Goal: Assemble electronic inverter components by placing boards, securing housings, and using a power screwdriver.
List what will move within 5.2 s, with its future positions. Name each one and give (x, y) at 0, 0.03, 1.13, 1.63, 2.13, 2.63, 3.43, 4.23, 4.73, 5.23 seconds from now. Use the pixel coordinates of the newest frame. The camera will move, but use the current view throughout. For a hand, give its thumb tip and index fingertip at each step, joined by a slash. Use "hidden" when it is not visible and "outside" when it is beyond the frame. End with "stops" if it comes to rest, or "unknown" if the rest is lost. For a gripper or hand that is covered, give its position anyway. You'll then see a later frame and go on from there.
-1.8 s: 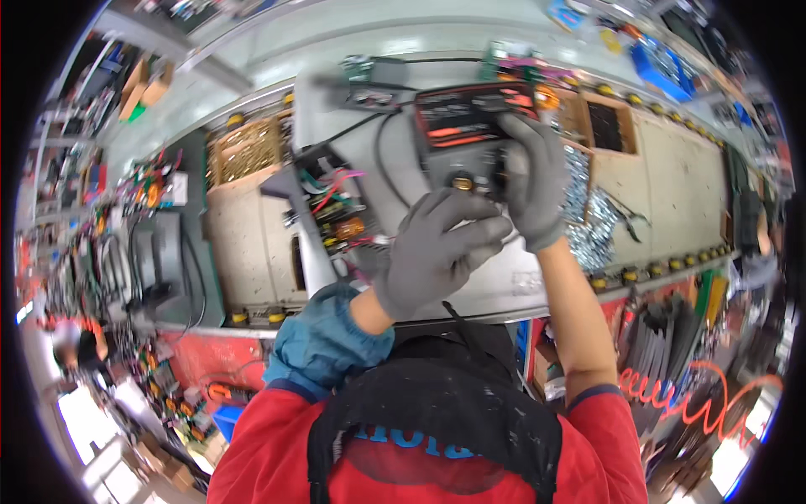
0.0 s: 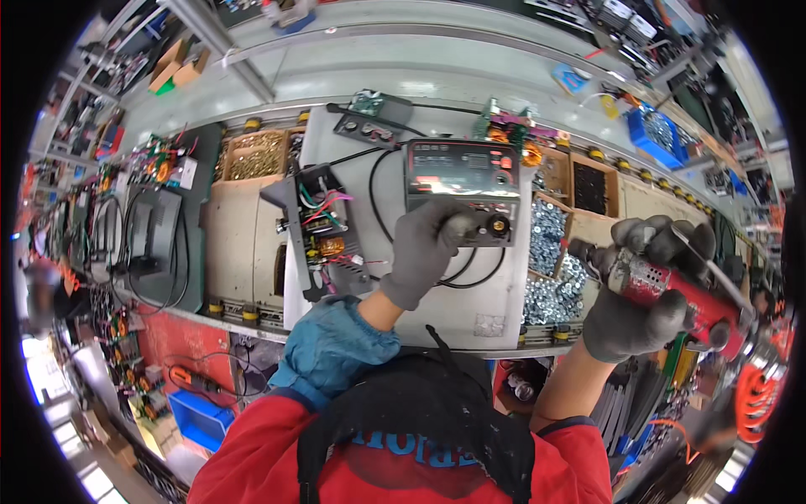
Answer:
black MIG 145 welder housing: (463, 189) (462, 190) (460, 188) (440, 176) (439, 183) (439, 165) (458, 161) stops
red pneumatic screwdriver: (667, 292) (660, 280) (595, 234) (512, 136) (501, 130) (498, 106) (540, 158) (475, 165) (477, 162) (627, 249)
left hand: (469, 217)/(468, 213) (468, 213)/(468, 213) (408, 182)/(441, 207) (451, 233)/(443, 211) (445, 223)/(423, 192) (439, 207)/(445, 192) (450, 194)/(457, 178) (458, 198)/(465, 182) (458, 190)/(466, 176) (443, 178)/(454, 169)
right hand: (670, 311)/(689, 240) (670, 304)/(689, 230) (613, 250)/(626, 188) (552, 129)/(538, 106) (544, 130)/(542, 95) (540, 97)/(523, 71) (563, 183)/(565, 116) (447, 185)/(473, 136) (442, 176)/(473, 142) (656, 253)/(661, 198)

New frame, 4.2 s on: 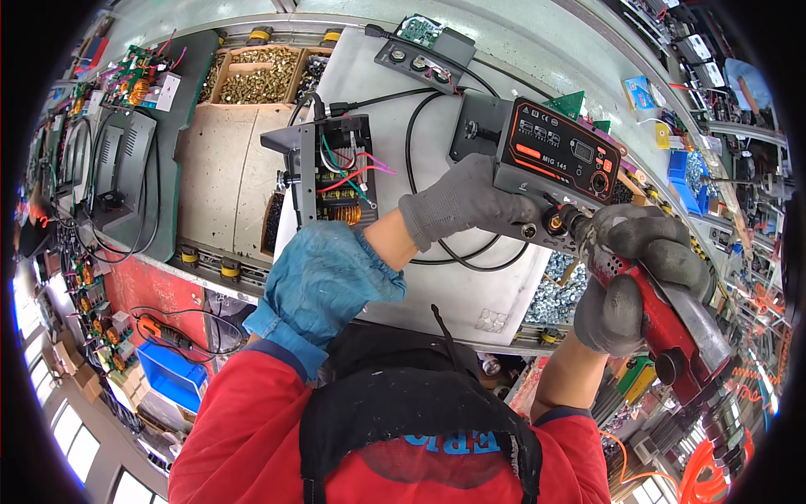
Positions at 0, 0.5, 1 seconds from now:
red pneumatic screwdriver: (649, 302) (650, 296) (674, 360)
left hand: (535, 222)/(542, 198) (541, 215)/(546, 192) (526, 192)/(532, 176)
right hand: (606, 301)/(654, 250) (606, 288)/(645, 248) (693, 379)/(717, 335)

